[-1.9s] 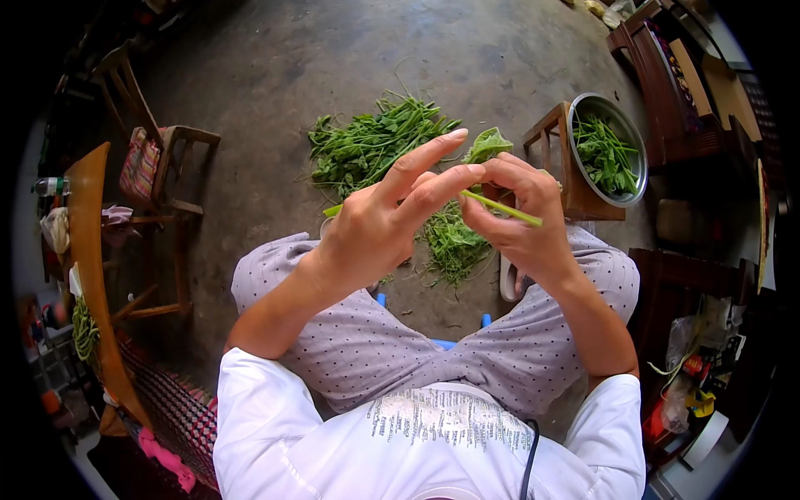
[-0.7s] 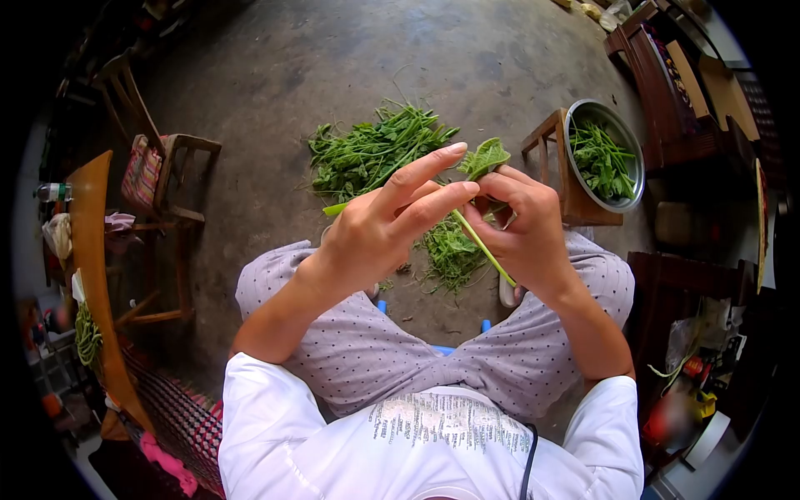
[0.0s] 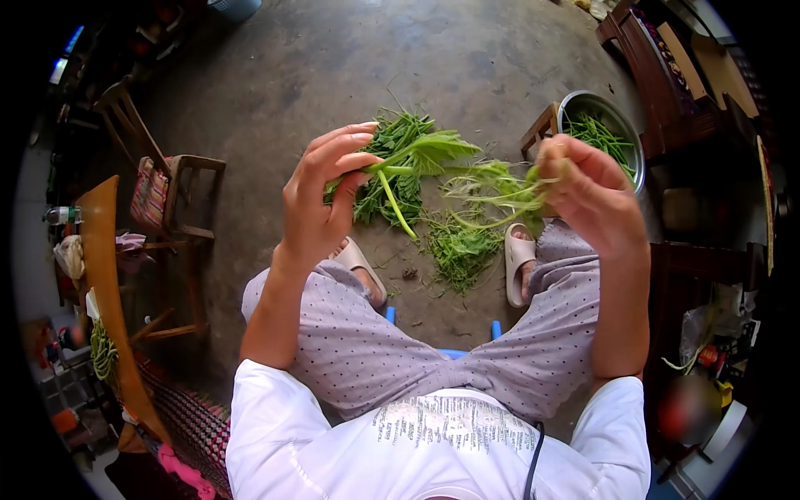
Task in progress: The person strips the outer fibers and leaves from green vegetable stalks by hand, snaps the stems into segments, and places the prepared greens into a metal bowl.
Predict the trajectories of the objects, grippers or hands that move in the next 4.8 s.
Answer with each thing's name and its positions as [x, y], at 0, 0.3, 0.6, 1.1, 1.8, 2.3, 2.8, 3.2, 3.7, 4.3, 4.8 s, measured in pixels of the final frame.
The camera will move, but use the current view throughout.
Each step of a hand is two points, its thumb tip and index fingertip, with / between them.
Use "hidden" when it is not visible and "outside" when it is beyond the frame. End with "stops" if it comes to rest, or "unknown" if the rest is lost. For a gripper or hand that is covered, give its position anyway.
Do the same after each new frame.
leafy green vegetable stalk: [388, 169] [391, 128] [378, 131] [380, 125] [442, 198] [441, 210] [444, 208] [444, 210] [440, 199] [423, 177] [429, 180]
left hand: [357, 168]/[361, 137] [333, 154]/[327, 116] [328, 153]/[331, 122] [333, 155]/[344, 130] [425, 216]/[445, 193] [426, 219]/[444, 206] [431, 215]/[442, 203] [432, 214]/[443, 202] [424, 210]/[434, 191] [400, 205]/[414, 178] [412, 207]/[420, 185]
right hand: [572, 169]/[549, 169] [691, 185]/[684, 173] [724, 227]/[726, 215] [640, 232]/[629, 230] [479, 222]/[474, 207] [467, 223]/[463, 209] [461, 217]/[463, 209] [463, 218]/[465, 211] [476, 195]/[474, 191] [542, 222]/[532, 211] [522, 209]/[514, 191]

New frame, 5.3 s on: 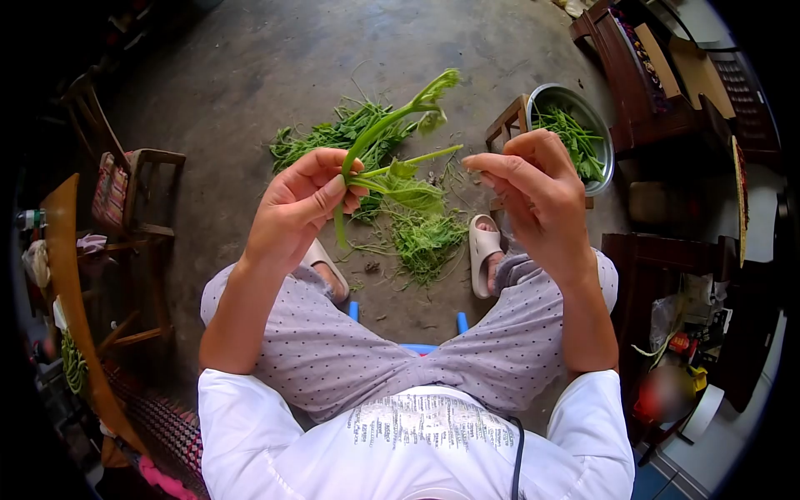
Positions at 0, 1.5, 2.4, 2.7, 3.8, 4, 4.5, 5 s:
leafy green vegetable stalk: [355, 155] [430, 195] [413, 169] [415, 175] [414, 186] [413, 182] [392, 182] [417, 201]
left hand: [336, 182]/[352, 161] [403, 219]/[426, 203] [453, 182]/[442, 149] [441, 171]/[437, 156] [449, 206]/[445, 185] [446, 193]/[447, 170] [374, 158]/[428, 145] [401, 174]/[433, 161]
right hand: [488, 180]/[481, 163] [433, 209]/[412, 207] [479, 196]/[483, 178] [467, 194]/[472, 170] [504, 212]/[503, 178] [468, 224]/[472, 209] [491, 192]/[480, 169] [432, 196]/[426, 193]

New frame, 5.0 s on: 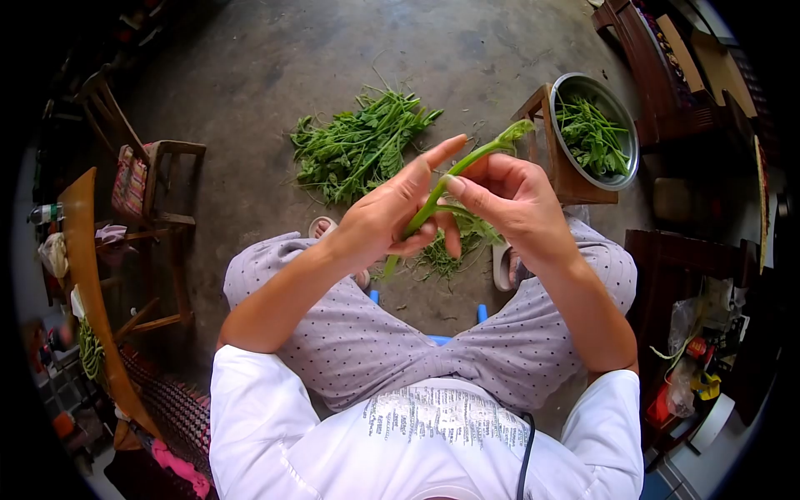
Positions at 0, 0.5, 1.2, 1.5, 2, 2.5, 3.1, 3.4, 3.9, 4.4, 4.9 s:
leafy green vegetable stalk: [438, 190] [442, 164] [452, 185] [449, 191] [449, 195] [446, 188] [440, 175] [463, 183] [455, 178] [449, 159] [441, 157]
left hand: [421, 163]/[454, 150] [413, 180]/[424, 159] [437, 203]/[448, 183] [438, 208]/[445, 190] [434, 206]/[438, 198] [428, 200]/[439, 180] [425, 185]/[414, 142] [452, 195]/[463, 173] [441, 187]/[444, 173] [435, 165]/[434, 153] [425, 150]/[433, 135]
right hand: [453, 185]/[447, 182] [471, 165]/[450, 175] [479, 189]/[474, 171] [470, 194]/[468, 182] [464, 198]/[463, 189] [539, 144]/[535, 140] [524, 176]/[525, 162] [494, 193]/[494, 175] [489, 180]/[491, 166] [471, 175]/[480, 154] [458, 171]/[471, 147]

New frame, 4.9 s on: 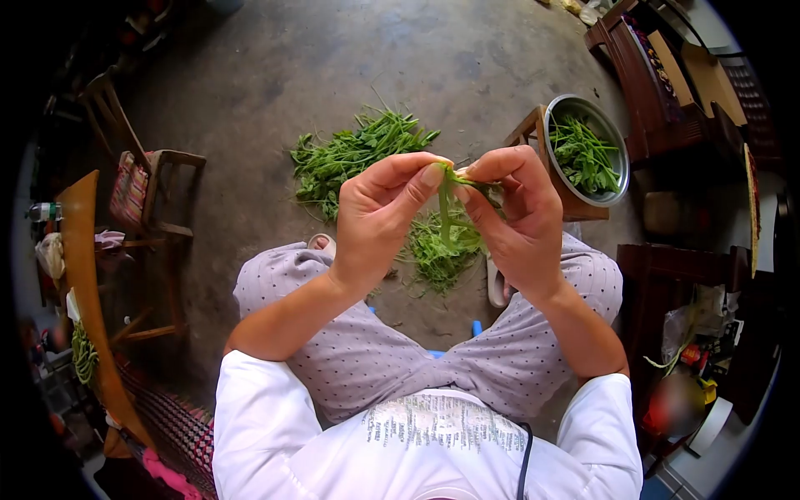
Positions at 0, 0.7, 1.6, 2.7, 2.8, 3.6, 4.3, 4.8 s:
leafy green vegetable stalk: [448, 181] [392, 168] [383, 172] [434, 204] [438, 210] [441, 202] [448, 195] [450, 191]
left hand: [434, 174]/[441, 160] [331, 125]/[353, 114] [318, 123]/[338, 108] [434, 214]/[435, 188] [439, 217]/[440, 194] [429, 215]/[431, 196] [430, 207]/[443, 182] [426, 201]/[442, 180]
right hand: [462, 193]/[475, 173] [471, 200]/[468, 173] [486, 193]/[488, 179] [474, 193]/[474, 194] [475, 194]/[471, 184] [475, 196]/[470, 189] [471, 198]/[465, 193] [468, 197]/[464, 196]

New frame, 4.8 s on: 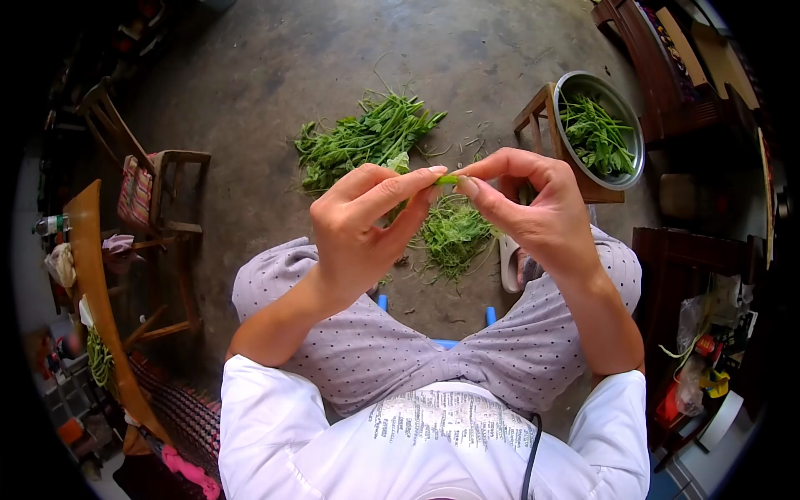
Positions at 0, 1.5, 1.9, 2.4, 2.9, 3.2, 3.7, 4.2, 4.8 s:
leafy green vegetable stalk: [445, 180] [420, 215] [438, 225] [439, 208] [444, 193] [442, 193] [435, 208] [436, 206] [429, 225]
left hand: [421, 191]/[435, 168] [405, 170]/[412, 148] [426, 193]/[439, 179] [433, 213]/[444, 188] [435, 210]/[442, 187] [430, 208]/[437, 189] [434, 204]/[435, 187] [437, 203]/[437, 191] [420, 194]/[441, 186]
right hand: [465, 186]/[461, 185] [542, 200]/[526, 204] [467, 182]/[466, 173] [462, 189]/[458, 180] [465, 192]/[462, 182] [463, 191]/[461, 181] [462, 188]/[462, 182] [458, 191]/[458, 182] [479, 169]/[475, 167]

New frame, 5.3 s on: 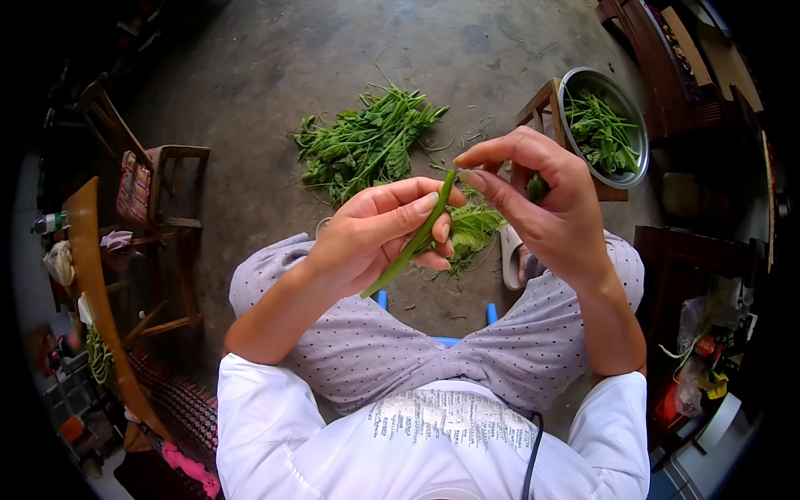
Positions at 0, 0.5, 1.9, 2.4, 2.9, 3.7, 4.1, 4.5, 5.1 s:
leafy green vegetable stalk: [420, 234] [407, 233] [538, 184] [448, 193] [430, 190] [394, 185] [430, 187] [429, 193] [439, 211]
left hand: [424, 195]/[457, 193] [412, 179]/[439, 175] [529, 197]/[513, 184] [430, 193]/[440, 184] [419, 197]/[427, 184] [372, 152]/[387, 148] [403, 171]/[410, 160] [407, 176]/[417, 164] [418, 195]/[422, 177]
right hand: [477, 181]/[472, 164] [517, 154]/[501, 145] [580, 151]/[526, 140] [488, 186]/[468, 161] [448, 201]/[446, 184] [505, 190]/[497, 178] [457, 205]/[456, 183] [454, 215]/[456, 197] [483, 180]/[476, 166]

